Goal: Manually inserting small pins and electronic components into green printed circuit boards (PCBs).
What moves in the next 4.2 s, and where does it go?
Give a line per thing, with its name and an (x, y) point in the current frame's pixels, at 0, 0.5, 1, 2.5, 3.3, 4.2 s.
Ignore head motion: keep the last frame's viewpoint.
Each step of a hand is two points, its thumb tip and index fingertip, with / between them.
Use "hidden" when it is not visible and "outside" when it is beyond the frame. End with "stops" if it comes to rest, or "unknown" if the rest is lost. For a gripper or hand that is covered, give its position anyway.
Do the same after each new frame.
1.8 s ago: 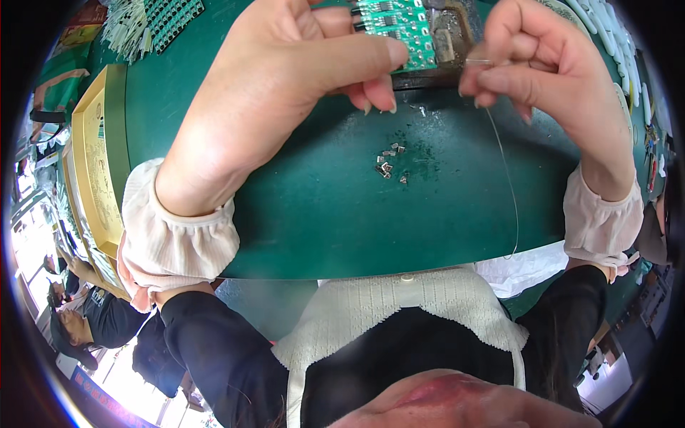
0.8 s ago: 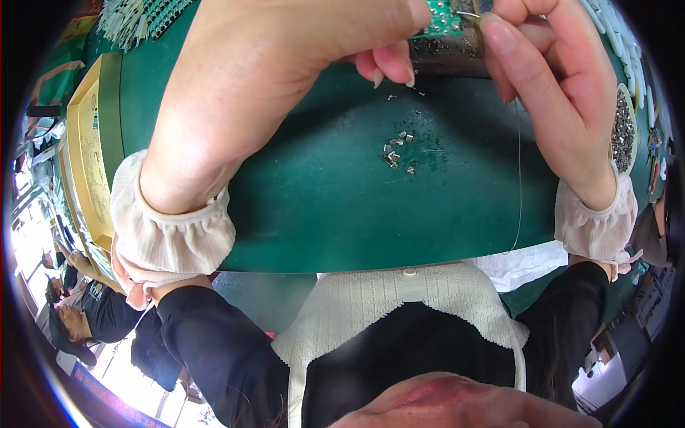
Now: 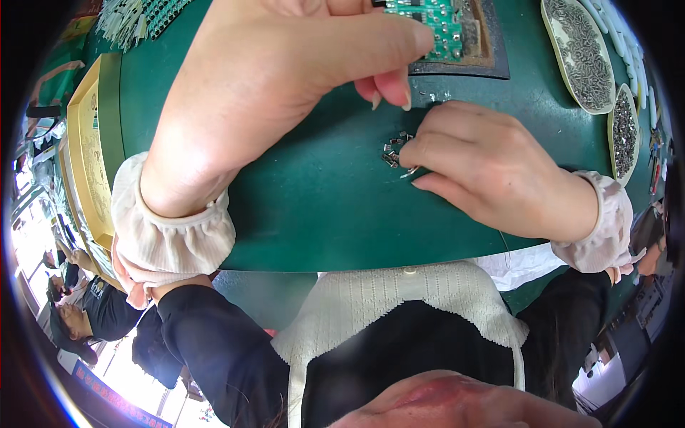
green circuit board panel: (433, 16) (412, 13) (418, 18) (413, 8) (429, 6) (429, 11)
thin solder wire: (503, 238) (491, 207) (486, 151) (506, 138) (522, 146) (505, 225)
small brown jig block: hidden hidden (454, 52) (456, 19) hidden hidden
left hand: (420, 38)/outside (405, 45)/outside (401, 34)/(396, 1) (405, 31)/outside (428, 8)/outside (423, 9)/outside
right hand: (429, 176)/(424, 162) (474, 158)/(468, 150) (478, 75)/(477, 65) (479, 50)/(490, 29) (476, 27)/(509, 34) (418, 146)/(416, 126)

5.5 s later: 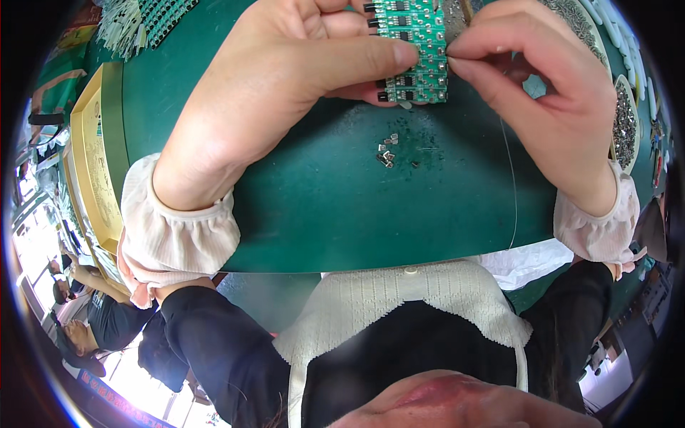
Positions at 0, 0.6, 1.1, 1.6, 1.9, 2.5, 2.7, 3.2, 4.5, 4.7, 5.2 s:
green circuit board panel: (413, 39) (409, 38) (412, 36) (410, 15) (417, 13) (408, 21) (403, 24) (408, 28) (415, 33) (410, 42) (406, 44)
thin solder wire: (510, 155) (516, 152) (513, 150) (541, 154) (536, 153) (528, 154) (522, 146) (500, 186) (497, 146) (507, 153) (517, 155)
left hand: (407, 57)/(418, 14) (396, 58)/outside (402, 56)/outside (383, 21)/outside (385, 16)/outside (412, 3)/outside (380, 2)/outside (386, 12)/outside (405, 41)/(416, 9) (417, 45)/(428, 15) (389, 37)/(408, 11)
right hand: (463, 63)/(465, 45) (472, 73)/(466, 36) (457, 47)/(464, 17) (493, 57)/(500, 37) (477, 34)/(485, 24) (468, 38)/(483, 32) (477, 58)/(492, 55) (456, 135)/(458, 118) (477, 62)/(470, 41) (461, 50)/(461, 32) (444, 44)/(456, 34)

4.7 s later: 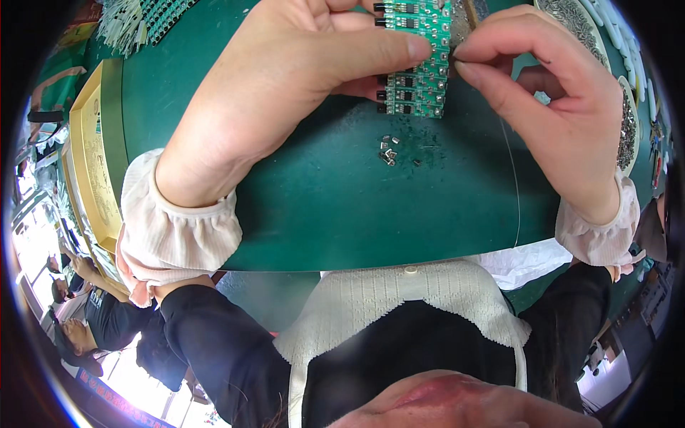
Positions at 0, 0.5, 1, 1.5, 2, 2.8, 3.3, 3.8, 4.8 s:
green circuit board panel: (415, 43) (411, 44) (419, 44) (417, 29) (421, 24) (421, 27) (416, 30) (409, 36) (411, 52)
thin solder wire: (511, 155) (520, 157) (521, 157) (540, 144) (529, 152) (520, 145) (515, 153) (518, 228) (509, 155)
left hand: (423, 45)/(433, 16) (394, 37)/(413, 11) (412, 52)/(419, 1) (421, 5)/outside outside (400, 7)/outside outside (392, 6)/outside (398, 44)/(401, 7)
right hand: (466, 51)/(466, 34) (449, 45)/(461, 36) (459, 42)/(472, 30) (487, 35)/(499, 22) (478, 26)/(494, 17) (464, 34)/(483, 23) (455, 26)/(478, 20) (435, 164)/(439, 144) (481, 67)/(475, 53)

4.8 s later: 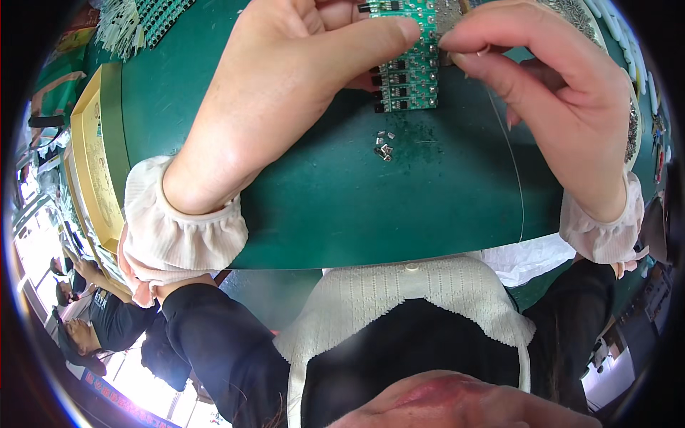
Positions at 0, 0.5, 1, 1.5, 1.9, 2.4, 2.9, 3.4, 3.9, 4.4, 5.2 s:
green circuit board panel: (407, 45) (415, 54) (417, 56) (403, 42) (407, 31) (408, 28) (406, 32) (412, 47) (386, 24) (398, 48) (402, 61)
thin solder wire: (510, 148) (522, 152) (524, 146) (505, 140) (526, 135) (521, 140) (526, 137) (535, 146) (506, 223) (489, 146) (505, 151)
small brown jig block: (444, 51) (456, 52) (462, 55) (445, 28) hidden hidden hidden hidden hidden (440, 56) (443, 61)
left hand: (394, 37)/(396, 1) (414, 31)/(417, 10) (420, 39)/(418, 7) (385, 23)/outside outside outside outside (394, 18)/outside outside (396, 27)/(399, 7) (397, 43)/(405, 25)
right hand: (478, 59)/(472, 45) (469, 50)/(470, 41) (463, 41)/(469, 32) (472, 16)/(488, 10) (474, 22)/(494, 17) (463, 20)/(490, 14) (470, 18)/(493, 13) (498, 53)/(502, 49) (414, 148)/(406, 133) (479, 86)/(467, 67) (455, 78)/(458, 57)

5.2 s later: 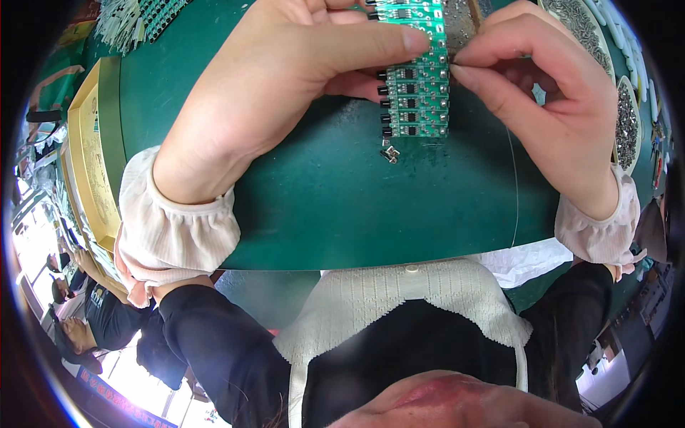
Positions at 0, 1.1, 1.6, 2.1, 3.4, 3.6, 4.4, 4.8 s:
green circuit board panel: (413, 60) (426, 65) (420, 39) (427, 38) (428, 38) (374, 37) (394, 115) (378, 125)
thin solder wire: (513, 155) (526, 152) (541, 141) (537, 144) (536, 169) (556, 202) hidden hidden
small brown jig block: (455, 62) (472, 56) hidden hidden hidden (413, 20) (429, 109) (413, 125)
left hand: (410, 40)/(418, 24) (413, 50)/(400, 7) (410, 7)/outside outside (423, 15)/outside (370, 4)/outside (398, 112)/(392, 69) (381, 126)/(383, 83)
right hand: (465, 80)/(470, 59) (461, 48)/(475, 33) (484, 36)/(500, 25) (482, 23)/(501, 17) (493, 114)/(499, 100) (550, 121)/(550, 100) (605, 81)/(613, 85) (617, 83)/(621, 88)

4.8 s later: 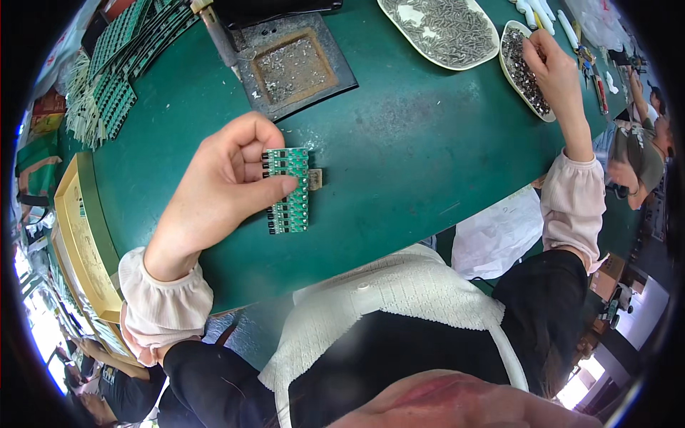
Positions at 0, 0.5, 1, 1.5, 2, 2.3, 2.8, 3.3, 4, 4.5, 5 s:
green circuit board panel: (287, 189) (273, 176) (278, 164) (289, 167) (293, 167) (300, 163) (301, 158) (298, 155) (295, 149) (291, 128) (291, 127)
thin solder wire: hidden hidden (422, 193) (427, 198) (433, 211) (417, 201) (389, 179) (412, 179) (392, 177) (404, 168) (388, 172)
small brown jig block: (315, 179) (298, 163) (303, 150) (314, 155) (318, 154) (326, 149) (325, 132) (325, 125) (317, 113) hidden hidden
handful of small metal connectors: (533, 51) (472, 89) (350, 174) stops
left hand: (291, 188)/(280, 155) (277, 168)/(265, 142) (278, 154)/(265, 131) (288, 157)/(282, 130) (288, 151)/(285, 132) (296, 139)/(299, 125) (292, 132)/(293, 112) (283, 123)/(285, 110) (282, 134)/(263, 108) (261, 104)/(231, 84) (257, 99)/(229, 82)
right hand: (526, 42)/(533, 45) (358, 154)/(374, 146) (366, 148)/(355, 139) (388, 162)/(386, 148) (378, 164)/(367, 154) (366, 156)/(358, 146) (347, 136)/(337, 125) (360, 139)/(327, 111) (349, 134)/(328, 102) (341, 93)/(352, 78) (326, 99)/(337, 81)

